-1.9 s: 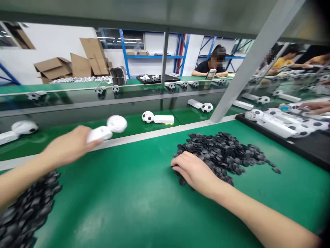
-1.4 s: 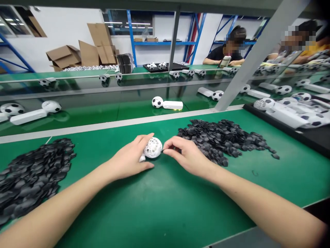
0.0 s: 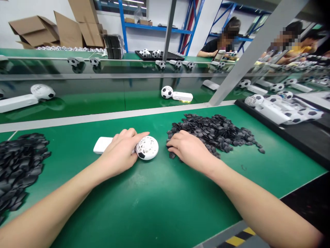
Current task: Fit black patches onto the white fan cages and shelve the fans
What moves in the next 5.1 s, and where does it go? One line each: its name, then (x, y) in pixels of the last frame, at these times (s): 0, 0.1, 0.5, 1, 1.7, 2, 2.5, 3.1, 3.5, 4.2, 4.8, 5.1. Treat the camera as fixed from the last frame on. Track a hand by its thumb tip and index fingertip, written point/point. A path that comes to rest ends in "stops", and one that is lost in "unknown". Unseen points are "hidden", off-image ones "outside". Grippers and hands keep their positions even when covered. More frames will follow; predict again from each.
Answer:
white soccer-ball handheld fan: (129, 147) (130, 146) (131, 143) (130, 144) (142, 136) (143, 137) (146, 138) (150, 139) (147, 142) (145, 144) (150, 140) (152, 140)
black plastic patch: hidden hidden (159, 152) (150, 156) (150, 153) hidden hidden hidden hidden hidden hidden hidden
black plastic patch: hidden hidden hidden hidden hidden hidden hidden (163, 142) (156, 159) (153, 163) (137, 155) (136, 155)
left hand: (135, 150)/(149, 134) (133, 149)/(148, 134) (143, 159)/(148, 133) (154, 158)/(150, 139) (154, 159)/(150, 139) unknown
right hand: (170, 148)/(169, 150) (170, 147)/(171, 150) (162, 150)/(160, 152) (152, 156)/(156, 155) (161, 163)/(160, 161) unknown

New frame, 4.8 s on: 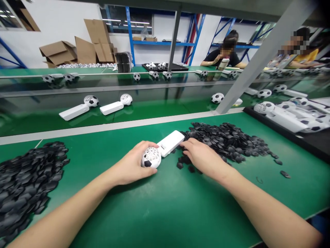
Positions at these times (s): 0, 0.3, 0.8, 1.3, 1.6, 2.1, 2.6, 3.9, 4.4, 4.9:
white soccer-ball handheld fan: (161, 149) (163, 150) (162, 149) (156, 148) (156, 148) (161, 148) (186, 106) stops
white soccer-ball handheld fan: (117, 105) (117, 105) (117, 105) (117, 105) (117, 105) (117, 105) (153, 100) (147, 163) (136, 169) (137, 168)
black plastic patch: hidden hidden hidden hidden hidden hidden hidden (168, 160) (156, 168) (155, 167)
left hand: (154, 168)/(158, 148) (153, 167)/(158, 148) (151, 165)/(156, 146) (151, 165)/(156, 147) (158, 161)/(156, 149) (155, 163)/(157, 151) (163, 99)/(160, 95) (153, 173)/(149, 141) (165, 171)/(156, 146) (164, 168)/(157, 151)
right hand: (186, 151)/(180, 146) (188, 150)/(185, 152) (187, 145)/(182, 143) (163, 157)/(161, 159) (158, 158)/(160, 160) (157, 160)/(160, 156) (182, 158)/(182, 159) (173, 159)/(167, 161) (159, 166)/(160, 169) (159, 167)/(156, 147)

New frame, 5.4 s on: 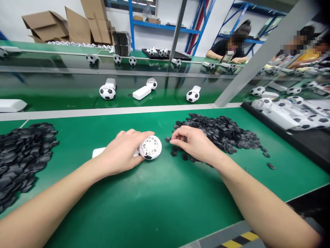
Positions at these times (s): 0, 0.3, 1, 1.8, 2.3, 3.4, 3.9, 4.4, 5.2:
white soccer-ball handheld fan: (131, 150) (138, 140) (137, 139) (135, 140) (142, 138) (143, 139) (148, 142) (146, 138) (150, 140)
black plastic patch: (148, 157) (142, 152) (141, 152) (140, 153) hidden hidden hidden hidden hidden
black plastic patch: hidden hidden (160, 150) (151, 156) (146, 157) (142, 159) (141, 158) hidden hidden
black plastic patch: hidden hidden hidden hidden hidden (154, 159) (153, 159) (145, 156) (136, 153)
left hand: (143, 154)/(154, 136) (134, 146)/(155, 134) (157, 161)/(155, 133) (158, 160)/(157, 140) (157, 162)/(156, 138) (159, 164)/(162, 150) (158, 167)/(160, 145) (153, 162)/(151, 139) (140, 159)/(152, 142)
right hand: (171, 140)/(173, 143) (174, 151)/(172, 150) (164, 150)/(160, 151) (154, 152)/(156, 140) (167, 141)/(164, 139) (155, 158)/(157, 159) (165, 138)/(168, 137) (177, 135)/(174, 135) (161, 147)/(157, 148)

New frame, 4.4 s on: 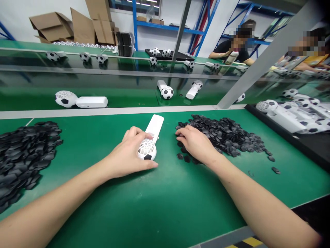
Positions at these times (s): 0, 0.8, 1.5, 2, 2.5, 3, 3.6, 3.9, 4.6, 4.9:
white soccer-ball handheld fan: (151, 138) (157, 141) (159, 140) (159, 138) (140, 127) (143, 127) (147, 138) (146, 136) (146, 138) (154, 120)
black plastic patch: (147, 157) (139, 154) (142, 155) (141, 153) hidden hidden hidden hidden hidden hidden
black plastic patch: hidden (162, 148) (153, 152) (153, 150) hidden hidden hidden hidden hidden hidden
left hand: (156, 163)/(154, 140) (142, 160)/(155, 142) (152, 155)/(156, 143) (152, 155)/(157, 143) (127, 120)/(134, 124) (134, 125)/(137, 124) (124, 117)/(141, 128) (127, 119)/(138, 126) (129, 123)/(138, 125) (130, 122)/(142, 124)
right hand: (180, 137)/(177, 137) (164, 148)/(160, 149) (155, 152)/(156, 154) (154, 151)/(157, 151) (162, 146)/(161, 140) (162, 147)/(159, 142) (164, 150)/(161, 132) (165, 149)/(159, 130) (160, 153)/(163, 136) (167, 132)/(170, 119)

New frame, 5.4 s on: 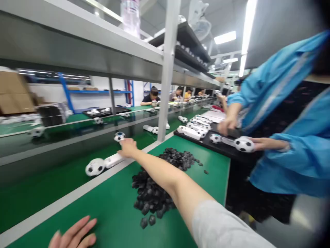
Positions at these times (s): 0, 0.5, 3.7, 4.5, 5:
white soccer-ball handheld fan: (124, 141) (148, 139) stops
white soccer-ball handheld fan: (105, 164) (114, 158) (123, 152) stops
white soccer-ball handheld fan: hidden hidden (5, 222) outside outside
black plastic patch: hidden hidden (137, 226) outside outside
right hand: (118, 152)/(119, 145) (121, 161)/(121, 153) (142, 226)/(135, 228) (122, 236)/outside outside

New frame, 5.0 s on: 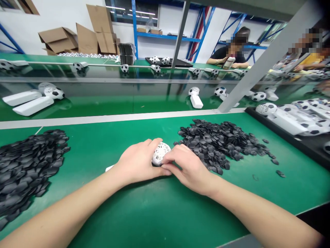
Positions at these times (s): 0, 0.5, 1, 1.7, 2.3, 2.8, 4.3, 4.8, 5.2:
white soccer-ball handheld fan: (144, 158) (145, 158) (145, 162) (143, 144) (144, 143) (146, 144) (157, 143) stops
black plastic patch: (160, 165) (161, 163) (163, 166) (150, 154) (150, 155) (148, 158) hidden hidden hidden
black plastic patch: hidden hidden hidden hidden (163, 157) (160, 160) (153, 161) stops
left hand: (172, 171)/(164, 145) (170, 169)/(164, 147) (166, 169)/(165, 147) (144, 151)/(161, 138) (168, 162)/(162, 139) (166, 169)/(166, 142) (168, 168)/(171, 148) (167, 167)/(171, 147) (165, 163)/(170, 149)
right hand: (166, 163)/(165, 164) (163, 163)/(161, 144) (169, 149)/(166, 140) (178, 142)/(173, 142) (167, 157)/(168, 159) (171, 163)/(174, 158) (172, 159)/(166, 161) (171, 161)/(168, 163) (166, 158)/(171, 158)

